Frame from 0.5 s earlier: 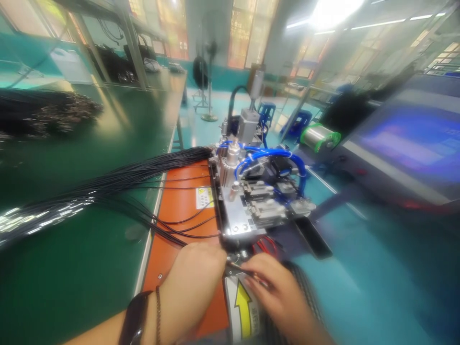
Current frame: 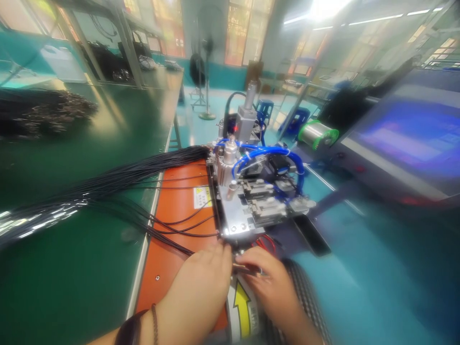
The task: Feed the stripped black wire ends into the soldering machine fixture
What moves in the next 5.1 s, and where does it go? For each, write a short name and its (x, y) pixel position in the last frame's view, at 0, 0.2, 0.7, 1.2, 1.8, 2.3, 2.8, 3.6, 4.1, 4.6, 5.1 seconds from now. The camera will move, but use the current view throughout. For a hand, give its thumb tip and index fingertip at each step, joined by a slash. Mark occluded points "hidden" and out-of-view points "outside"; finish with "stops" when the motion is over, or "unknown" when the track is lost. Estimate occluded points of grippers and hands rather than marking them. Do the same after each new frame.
thin bunch of black cables: (165, 240) (165, 239) (161, 249) (159, 252) (163, 238) (166, 238) (167, 240) (167, 241) (165, 244) (163, 248) (161, 244)
left hand: (211, 278)/(229, 247) (218, 277)/(233, 252) (218, 281)/(233, 276) (221, 278)/(229, 281) (223, 260)/(239, 255) (227, 261)/(238, 255) (225, 266)/(237, 259) (228, 272)/(245, 255) (218, 275)/(226, 274) (215, 283)/(225, 266) (212, 274)/(221, 261)
right hand: (238, 271)/(235, 264) (244, 258)/(242, 262) (255, 262)/(254, 267) (251, 260)/(246, 267) (247, 253)/(248, 263) (250, 254)/(250, 262) (249, 250)/(246, 251) (247, 247)/(246, 252) (247, 246)/(247, 254) (252, 252)/(248, 255) (243, 300)/(229, 300)

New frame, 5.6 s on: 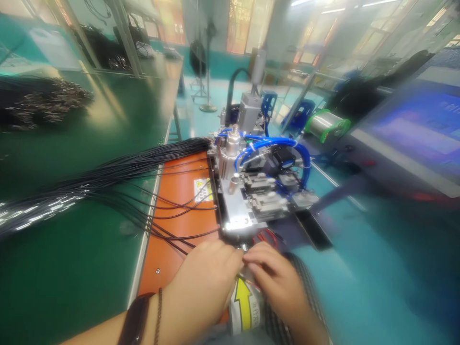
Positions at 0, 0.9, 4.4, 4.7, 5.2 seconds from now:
left hand: (229, 271)/(240, 271) (226, 272)/(236, 275) (225, 263)/(234, 262) (222, 256)/(241, 256) (221, 257)/(241, 258)
right hand: (248, 263)/(242, 261) (244, 254)/(237, 263) (245, 249)/(245, 256) (248, 251)/(248, 251) (257, 251)/(251, 241)

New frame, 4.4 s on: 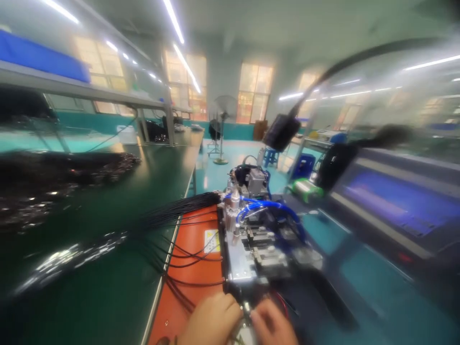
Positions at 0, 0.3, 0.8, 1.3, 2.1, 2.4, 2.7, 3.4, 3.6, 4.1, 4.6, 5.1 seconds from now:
thin bunch of black cables: (172, 286) (179, 282) (181, 282) (180, 283) (182, 282) (184, 282) (185, 281) (183, 284) stops
left hand: (228, 324)/(238, 324) (226, 312)/(244, 314) (225, 314)/(244, 318) (235, 315)/(252, 310) (233, 315)/(252, 310) (236, 312)/(252, 308) (233, 315)/(250, 310) (225, 320)/(250, 309) (223, 314)/(241, 314) (214, 323)/(226, 322) (215, 340)/(226, 326) (210, 322)/(222, 311)
right hand: (249, 310)/(250, 322) (251, 312)/(252, 313) (259, 311)/(254, 300) (255, 309)/(254, 320) (255, 312)/(253, 317) (254, 307)/(254, 317) (256, 301)/(254, 306) (251, 303)/(255, 314) (255, 304)/(248, 295) (254, 306)/(254, 311) outside outside

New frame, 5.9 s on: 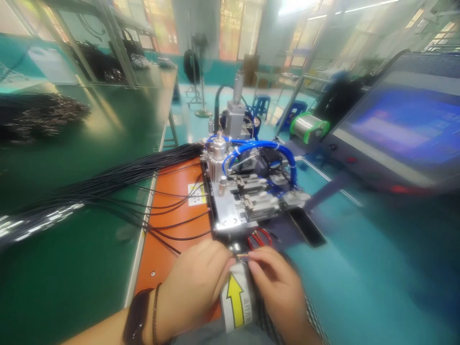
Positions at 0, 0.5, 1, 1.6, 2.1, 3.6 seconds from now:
left hand: (229, 264)/(231, 267) (227, 268)/(229, 273) (224, 266)/(233, 264) (224, 262)/(241, 251) (220, 261)/(239, 249) (215, 264)/(222, 266)
right hand: (250, 264)/(245, 264) (248, 261)/(243, 268) (244, 252)/(241, 261) (244, 247)/(242, 254) (242, 246)/(242, 250) (241, 243)/(241, 249)

